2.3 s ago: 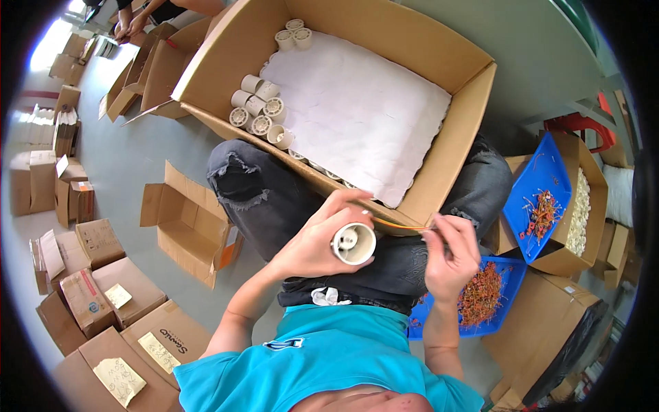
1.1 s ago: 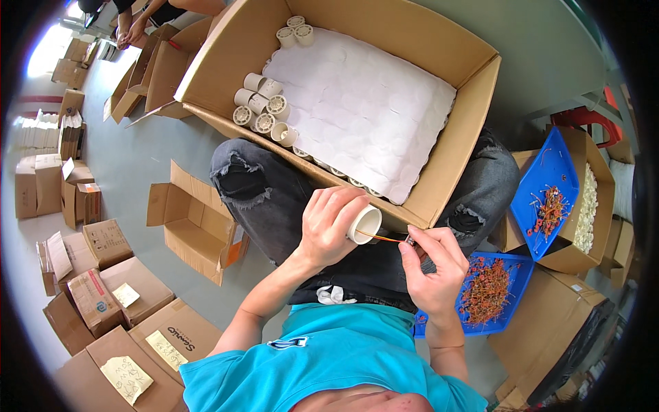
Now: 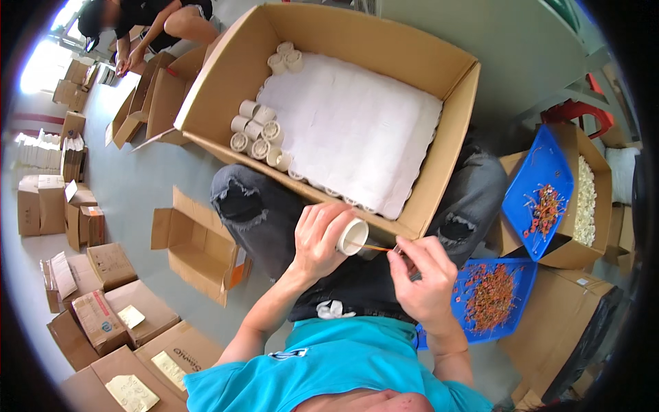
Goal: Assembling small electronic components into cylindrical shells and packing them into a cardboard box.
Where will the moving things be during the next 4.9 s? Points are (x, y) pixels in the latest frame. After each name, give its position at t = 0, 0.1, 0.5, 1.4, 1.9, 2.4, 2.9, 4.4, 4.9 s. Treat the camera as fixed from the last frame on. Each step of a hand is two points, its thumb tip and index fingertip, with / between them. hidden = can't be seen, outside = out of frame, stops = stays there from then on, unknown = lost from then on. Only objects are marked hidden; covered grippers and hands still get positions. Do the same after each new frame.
white cylindrical shell: (351, 236) (355, 239) (368, 240) (371, 244) (373, 251) (374, 252) (380, 234) outside outside
small electronic component with colored wires: (383, 248) (381, 247) hidden hidden hidden hidden (378, 232) hidden hidden
left hand: (360, 232)/(352, 212) (363, 233)/(356, 214) (369, 240)/(371, 218) (378, 250)/(380, 223) (377, 255)/(379, 235) (375, 254)/(379, 234) (389, 249)/(389, 218) (372, 51)/(383, 32) (292, 123)/(281, 117)
right hand: (391, 256)/(398, 242) (388, 256)/(395, 243) (370, 240)/(372, 229) (373, 248)/(370, 236) (374, 251)/(371, 243) (373, 250)/(369, 242) (392, 241)/(393, 224) (447, 220)/(471, 204) (454, 212)/(477, 196)

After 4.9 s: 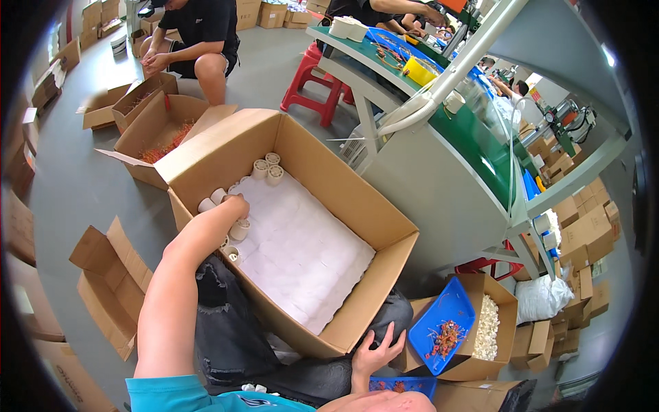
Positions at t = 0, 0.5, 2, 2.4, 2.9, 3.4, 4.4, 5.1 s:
white cylindrical shell: hidden hidden (325, 366) (320, 373) (305, 374) (302, 370) (306, 355) (315, 359)
small electronic component with colored wires: hidden hidden hidden (344, 351) (328, 355) (329, 357) (325, 367) hidden
left hand: (249, 221)/(240, 210) (243, 214)/(241, 199) (332, 386)/(340, 362) (320, 377)/(331, 360) (299, 382)/(314, 364) (299, 379)/(313, 360) (311, 357)/(317, 342) (316, 362)/(324, 349)
right hand: (372, 335)/(394, 326) (397, 338)/(416, 331) (478, 328)/(487, 318) (357, 357)/(359, 349) (341, 355)/(340, 350) (337, 360)/(334, 351) (332, 377)/(337, 366) (315, 361)/(316, 353)

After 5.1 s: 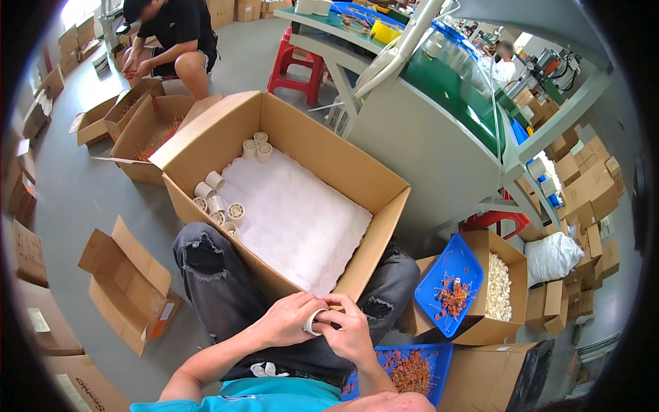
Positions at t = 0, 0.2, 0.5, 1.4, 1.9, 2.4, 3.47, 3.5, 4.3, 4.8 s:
white cylindrical shell: (315, 322) (313, 319) (313, 318) (322, 335) (318, 333) (325, 281) (439, 61) (438, 61) (431, 57) (431, 57)
left hand: (317, 326)/(323, 310) (316, 324)/(323, 308) (320, 323)/(323, 307) (321, 337)/(327, 325) (321, 340)/(326, 324) (339, 303)/(333, 267) (444, 76)/(436, 47) (443, 77)/(434, 49) (240, 204)/(240, 184) (222, 194)/(224, 187)
right hand: (315, 324)/(315, 315) (313, 322)/(313, 311) (316, 319)/(314, 309) (323, 335)/(323, 325) (324, 332)/(318, 325) (379, 303)/(384, 290) (368, 308)/(387, 295) (370, 308)/(389, 295) (453, 293)/(460, 286) (442, 295)/(449, 292)

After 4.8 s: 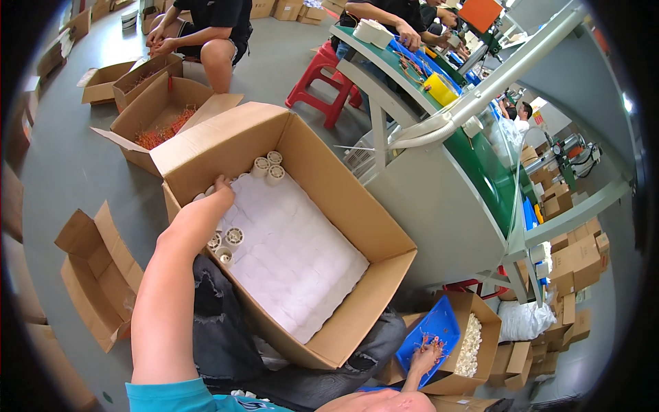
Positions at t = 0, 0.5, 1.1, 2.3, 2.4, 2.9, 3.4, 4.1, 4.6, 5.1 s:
white cylindrical shell: hidden hidden (290, 342) (278, 352) (283, 358) (289, 348) (283, 347) (295, 356) (296, 358) (304, 361)
small electronic component with colored wires: hidden hidden (358, 346) (354, 359) (356, 360) (322, 365) (308, 372) hidden hidden hidden
left hand: (222, 203)/(226, 194) (244, 196)/(247, 186) (281, 334)/(302, 328) (295, 376)/(290, 347) (298, 382)/(297, 344) (297, 350)/(299, 336) (293, 346)/(291, 335) (299, 359)/(306, 342) (304, 362)/(311, 346) (304, 367)/(313, 353)
right hand: (420, 349)/(427, 347) (433, 356)/(438, 350) (366, 354)/(370, 345) (356, 363)/(362, 354) (359, 365)/(365, 355) (335, 378)/(344, 369) (319, 380)/(325, 372) (298, 362)/(303, 355) stops

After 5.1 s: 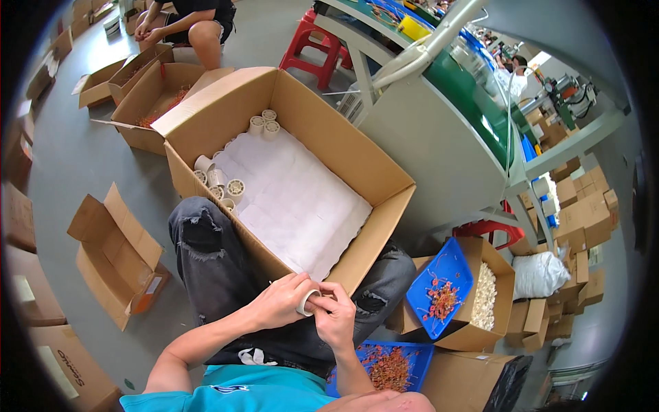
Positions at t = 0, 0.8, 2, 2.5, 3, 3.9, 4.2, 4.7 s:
white cylindrical shell: (308, 302) (301, 303) (379, 216) hidden hidden hidden hidden (458, 59)
white cylindrical shell: (236, 190) (236, 190) (236, 190) (236, 190) (236, 190) (302, 182) (307, 281) (306, 307)
left hand: (308, 308)/(315, 291) (304, 303)/(315, 284) (353, 250)/(359, 204) (457, 64)/(448, 50) (348, 138)/(358, 124) (288, 178)/(295, 177) (287, 271)/(313, 274) (310, 321)/(317, 304)
right hand: (306, 302)/(305, 294) (301, 301)/(302, 292) (368, 304)/(393, 294) (356, 309)/(382, 299) (366, 303)/(390, 294) (440, 291)/(444, 288) (433, 283)/(437, 280) (452, 294)/(456, 291)

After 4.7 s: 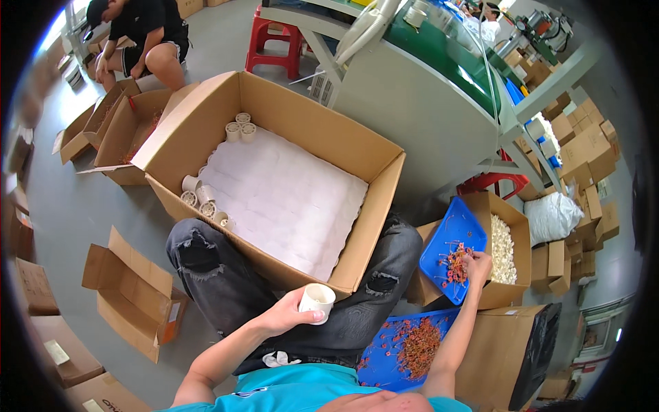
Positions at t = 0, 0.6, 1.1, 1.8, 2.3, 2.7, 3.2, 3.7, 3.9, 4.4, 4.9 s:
white cylindrical shell: (316, 303) (320, 323) (298, 307) (295, 300) (295, 294) (293, 292) (307, 297) stops
small electronic component with colored wires: hidden (348, 286) (334, 290) (355, 293) (322, 295) (322, 294) hidden hidden hidden hidden hidden
left hand: (323, 316)/(327, 296) (332, 336)/(332, 309) (315, 335)/(315, 305) (305, 306)/(304, 282) (308, 300)/(300, 276) (306, 297)/(298, 274) (312, 300)/(310, 278) (315, 305)/(313, 282) stops
right hand: (468, 256)/(471, 252) (369, 288)/(368, 283) (349, 289)/(347, 276) (376, 293)/(382, 280) (340, 302)/(341, 290) (340, 301)/(339, 289) (313, 304)/(313, 291) (309, 301)/(305, 291) stops

